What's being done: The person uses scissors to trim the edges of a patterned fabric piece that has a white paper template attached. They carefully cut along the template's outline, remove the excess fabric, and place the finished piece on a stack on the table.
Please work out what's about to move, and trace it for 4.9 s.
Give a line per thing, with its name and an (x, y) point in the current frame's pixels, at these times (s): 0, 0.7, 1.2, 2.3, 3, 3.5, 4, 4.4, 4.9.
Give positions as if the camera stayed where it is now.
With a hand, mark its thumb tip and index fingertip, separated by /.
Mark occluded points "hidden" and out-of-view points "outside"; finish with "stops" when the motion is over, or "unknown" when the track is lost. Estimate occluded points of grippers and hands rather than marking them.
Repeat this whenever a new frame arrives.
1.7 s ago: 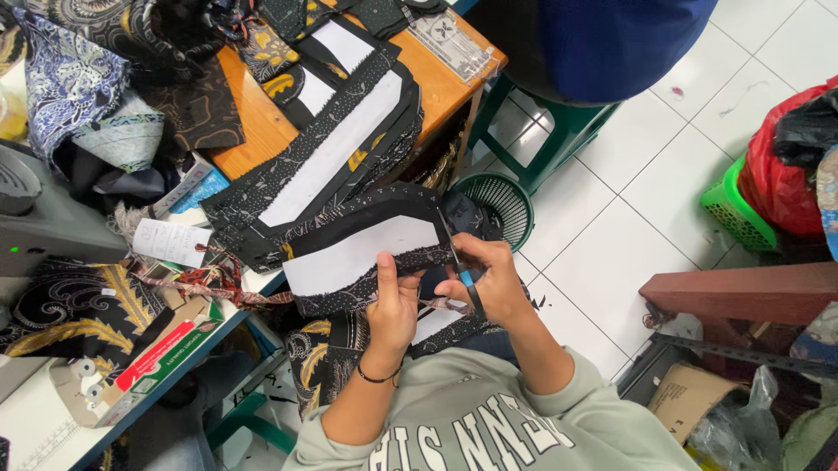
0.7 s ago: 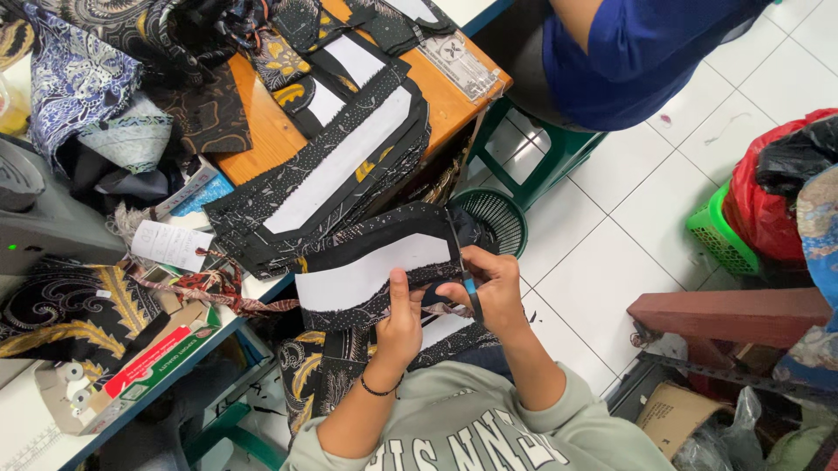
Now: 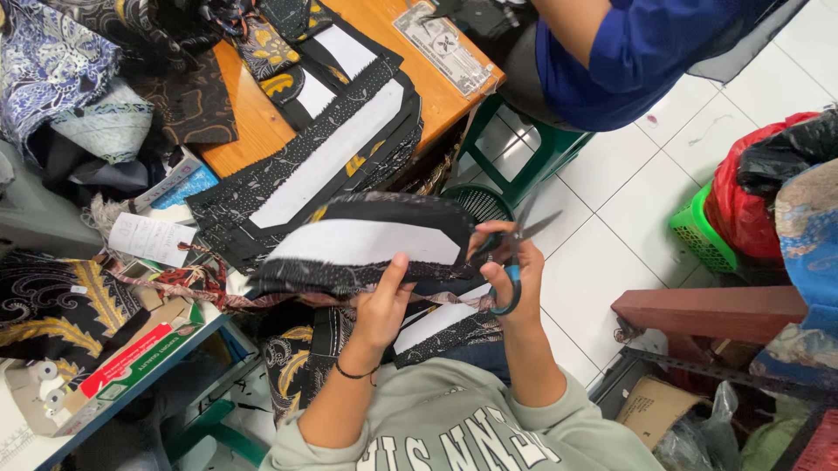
scissors with black and blue handles: (515, 246) (468, 278) (448, 287) (453, 286) (453, 275) (454, 272) (491, 243) (524, 214) (518, 197)
black patterned fabric piece with white template: (367, 245) (332, 216) (331, 224) (343, 232) (349, 233) (353, 234) (370, 215) (422, 199) (418, 113)
left hand: (402, 259)/(419, 248) (375, 247)/(385, 229) (377, 251)/(392, 238) (393, 262)/(409, 266) (404, 267)/(418, 261) (410, 271)/(423, 263) (423, 256)/(436, 241) (446, 203)/(449, 200) (438, 186)/(445, 170)
right hand: (478, 266)/(482, 230) (444, 305)/(446, 267) (428, 318)/(432, 284) (426, 312)/(437, 283) (427, 301)/(448, 267) (428, 298)/(445, 268) (458, 264)/(464, 239) (476, 222)/(496, 202) (469, 206)/(488, 182)

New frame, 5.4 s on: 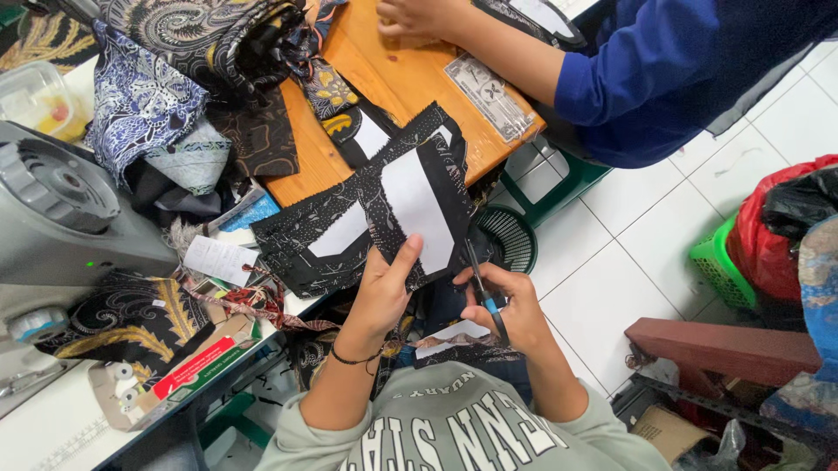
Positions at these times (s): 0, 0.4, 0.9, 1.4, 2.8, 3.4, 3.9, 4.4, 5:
black patterned fabric piece with white template: (415, 203) (421, 205) (421, 208) (419, 210) (412, 177) (408, 189) (405, 197) (412, 203) (415, 204)
left hand: (414, 238)/(428, 221) (421, 242)/(437, 227) (422, 246)/(436, 230) (422, 249)/(438, 238) (424, 222)/(426, 199) (424, 234)/(426, 215) (425, 242)/(423, 217) (431, 250)/(429, 224) (419, 239)/(423, 217)
right hand: (459, 315)/(461, 284) (456, 306)/(463, 282) (456, 303)/(465, 282) (454, 303)/(464, 283) (466, 304)/(478, 279) (460, 310)/(479, 283) (458, 305)/(479, 281) stops

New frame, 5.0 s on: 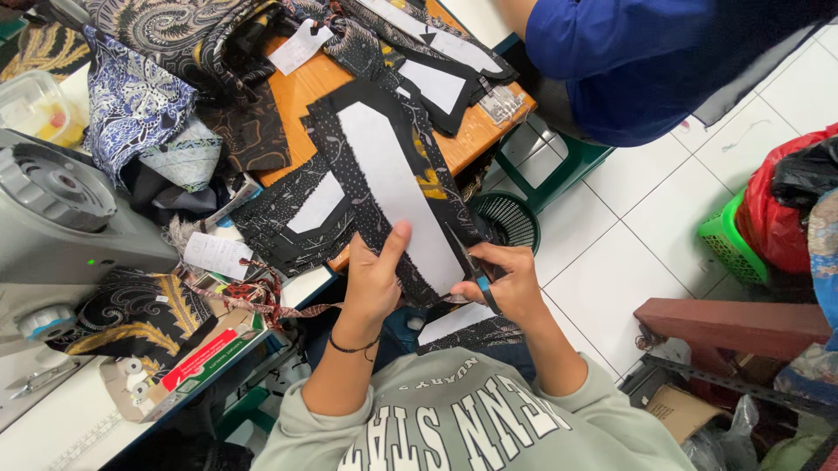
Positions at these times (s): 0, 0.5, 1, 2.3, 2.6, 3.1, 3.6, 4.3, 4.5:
black patterned fabric piece with white template: (397, 194) (399, 203) (411, 207) (413, 206) (415, 215) (417, 223) (422, 227) (426, 236) (428, 235)
left hand: (403, 227)/(407, 207) (412, 236)/(412, 213) (406, 228)/(409, 203) (424, 238)/(428, 223) (411, 227)/(419, 210) (416, 237)/(427, 229) (411, 227)/(422, 217) (418, 234)/(428, 224) (420, 232)/(431, 223)
right hand: (450, 293)/(466, 261) (449, 290)/(467, 257) (447, 286)/(466, 257) (447, 279)/(465, 250) (447, 286)/(468, 256) (448, 286)/(468, 259) (447, 283)/(465, 253) (445, 276)/(459, 247) (447, 278)/(459, 245)

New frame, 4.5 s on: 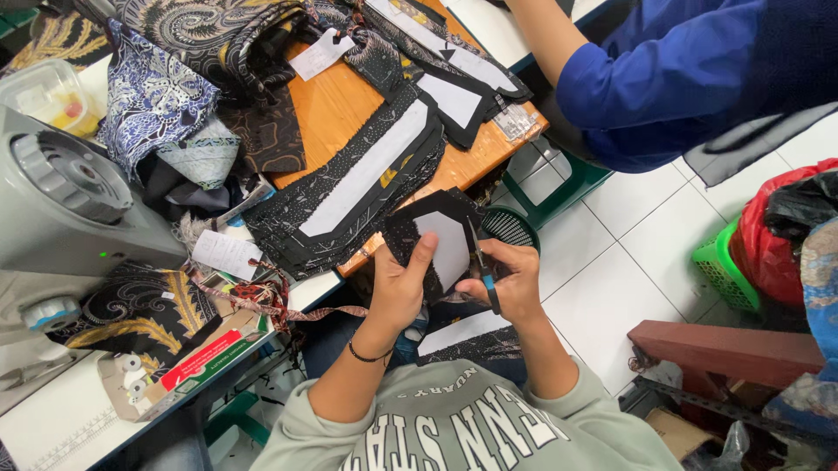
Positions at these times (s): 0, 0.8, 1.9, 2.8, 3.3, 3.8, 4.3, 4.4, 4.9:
scissors with black and blue handles: (482, 264) (490, 260) (512, 275) (502, 263) (500, 261) (526, 243) (568, 236) (545, 240) (467, 284)
black patterned fabric piece with white template: (437, 243) (450, 251) (454, 247) (457, 252) (456, 258) (474, 274) (404, 303) (407, 296) (391, 243)
left hand: (430, 240)/(440, 232) (445, 251)/(456, 249) (446, 238)/(463, 235) (452, 244)/(465, 243) (451, 251)/(442, 265) (475, 266)/(468, 276) (413, 252)/(422, 190) (457, 273)/(468, 229) (393, 229)/(410, 195)
right hand: (453, 287)/(466, 255) (460, 280)/(479, 260) (498, 304)/(497, 278) (482, 289)/(489, 265) (477, 281)/(491, 259) (493, 264)/(502, 230) (519, 246)/(540, 221) (498, 247)/(517, 224) (441, 312)/(449, 276)

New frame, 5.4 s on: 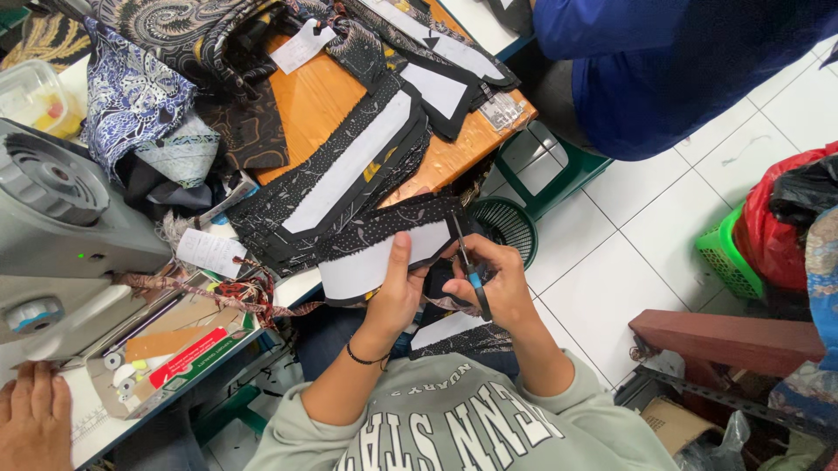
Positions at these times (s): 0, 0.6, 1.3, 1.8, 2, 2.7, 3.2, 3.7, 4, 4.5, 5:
scissors with black and blue handles: (470, 267) (469, 268) (470, 260) (471, 257) (475, 260) (577, 360) (545, 317) (390, 393) (408, 342) (522, 237) (552, 197)
black patterned fabric piece with white template: (386, 254) (386, 257) (387, 264) (389, 267) (392, 270) (530, 312) (479, 328) stops
black patterned fabric piece with white template: (347, 164) (347, 164) (347, 164) (347, 164) (347, 164) (347, 164) (347, 164) (379, 138) (382, 128) (383, 123) (421, 192)
left hand: (399, 237)/(418, 207) (398, 240)/(422, 215) (405, 246)/(426, 215) (409, 247)/(428, 215) (413, 246)/(438, 212) (498, 328)/(519, 296) (454, 286)/(452, 271) (378, 156)/(358, 118) (372, 139)/(351, 104) (344, 129)/(339, 106) (376, 221)/(314, 189)
right hand: (440, 288)/(448, 257) (441, 293)/(447, 259) (442, 285)/(451, 255) (444, 281)/(455, 255) (447, 278)/(458, 256) (580, 405)/(536, 359) (548, 352)/(509, 329) (400, 420)/(368, 417) (420, 370)/(385, 361) (474, 244)/(498, 196) (491, 212)/(513, 174)

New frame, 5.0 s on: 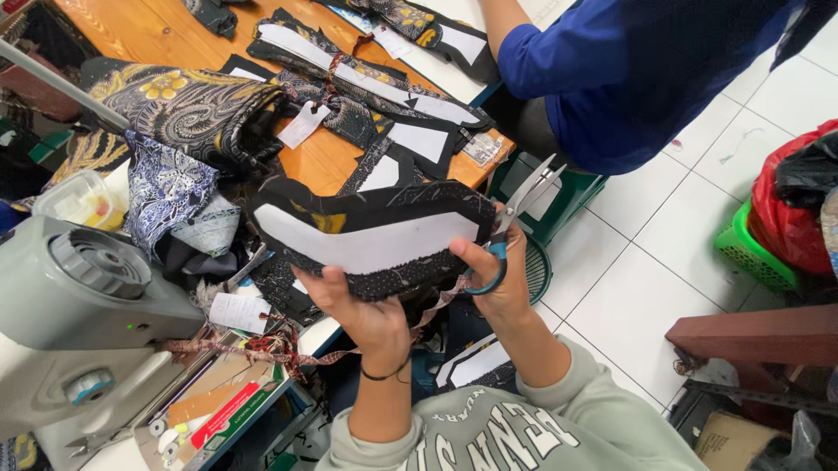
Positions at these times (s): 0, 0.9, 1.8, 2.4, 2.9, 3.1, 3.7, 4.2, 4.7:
scissors with black and blue handles: (503, 225) (435, 293) (440, 279) (439, 274) (438, 271) (437, 271) (440, 273) (443, 272) (477, 272)
black patterned fabric piece with white template: (373, 239) (320, 262) (334, 270) (345, 275) (351, 268) (351, 268) (360, 273) (363, 276) (370, 258)
left hand: (349, 269)/(296, 251) (347, 252)/(371, 228) (366, 260)/(376, 240) (377, 264)/(393, 249) (376, 266)/(381, 248) (374, 266)/(380, 247) (384, 272)/(392, 255) (387, 272)/(397, 258) (396, 267)/(399, 246)
right hand: (452, 246)/(467, 211) (412, 319)/(415, 284) (413, 302)/(426, 278) (414, 300)/(423, 268) (413, 295)/(423, 265) (413, 295)/(421, 267) (413, 294)/(421, 267) (418, 291)/(424, 267) (459, 295)/(457, 270)

